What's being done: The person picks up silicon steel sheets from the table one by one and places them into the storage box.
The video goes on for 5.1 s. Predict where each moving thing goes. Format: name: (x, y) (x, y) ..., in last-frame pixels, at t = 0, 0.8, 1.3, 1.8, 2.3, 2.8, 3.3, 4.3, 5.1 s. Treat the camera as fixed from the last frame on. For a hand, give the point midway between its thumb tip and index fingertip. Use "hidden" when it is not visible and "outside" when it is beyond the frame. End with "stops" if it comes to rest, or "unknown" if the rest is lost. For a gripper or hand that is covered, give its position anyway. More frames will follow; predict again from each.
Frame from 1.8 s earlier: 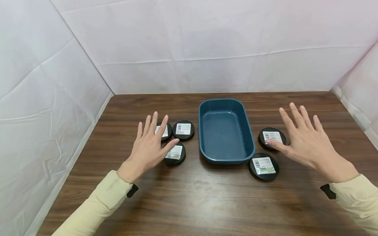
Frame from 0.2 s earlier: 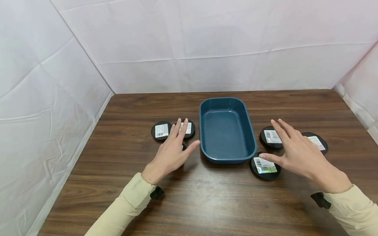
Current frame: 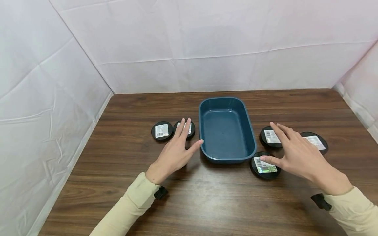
round black disc with white label: (265, 165) (265, 165) (265, 165) (265, 165) (265, 165) (265, 165) (265, 165) (267, 160) (273, 150)
left hand: (198, 129) (205, 132) (207, 135) (210, 137) stops
right hand: (264, 138) (261, 151) (260, 158) (259, 162) (258, 163) (258, 164) (259, 164) (261, 159) (266, 148)

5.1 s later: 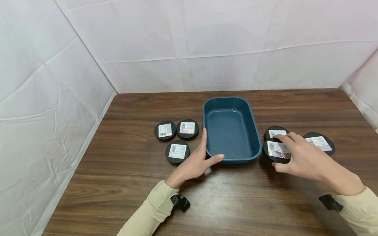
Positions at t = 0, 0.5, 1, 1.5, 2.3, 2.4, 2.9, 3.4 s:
round black disc with white label: (278, 151) (278, 145) (273, 138) (266, 134) (253, 127) (251, 126) (243, 124) (238, 122)
right hand: (271, 148) (272, 144) (267, 138) (260, 134) (249, 127) (247, 126) (240, 125) (236, 122)

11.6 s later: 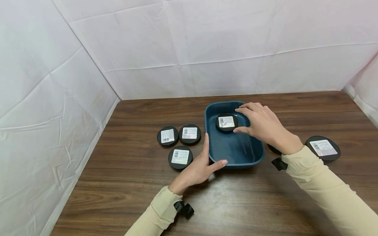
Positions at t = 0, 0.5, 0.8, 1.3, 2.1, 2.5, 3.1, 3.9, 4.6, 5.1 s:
right hand: (235, 121) (243, 124) (248, 126) (257, 128) (265, 133) (269, 135) (272, 138) (275, 141) stops

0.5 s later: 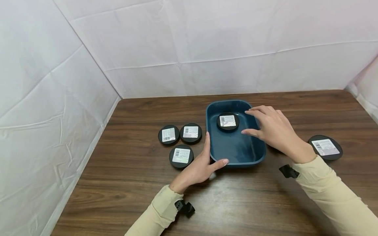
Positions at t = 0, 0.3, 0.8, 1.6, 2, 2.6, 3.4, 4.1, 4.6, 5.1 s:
right hand: (244, 123) (250, 125) (258, 128) (266, 133) (271, 135) (273, 137) stops

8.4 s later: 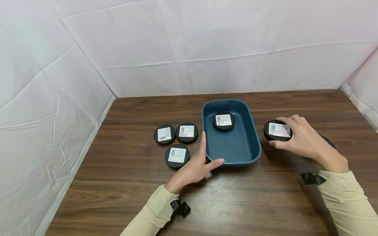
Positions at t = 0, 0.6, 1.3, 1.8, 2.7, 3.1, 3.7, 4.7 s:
round black disc with white label: (278, 131) (278, 131) (277, 131) (276, 131) (273, 131) (273, 131) (272, 132) (266, 134)
right hand: (271, 131) (271, 131) (271, 131) (270, 131) (267, 131) (266, 131) (265, 132) (258, 133)

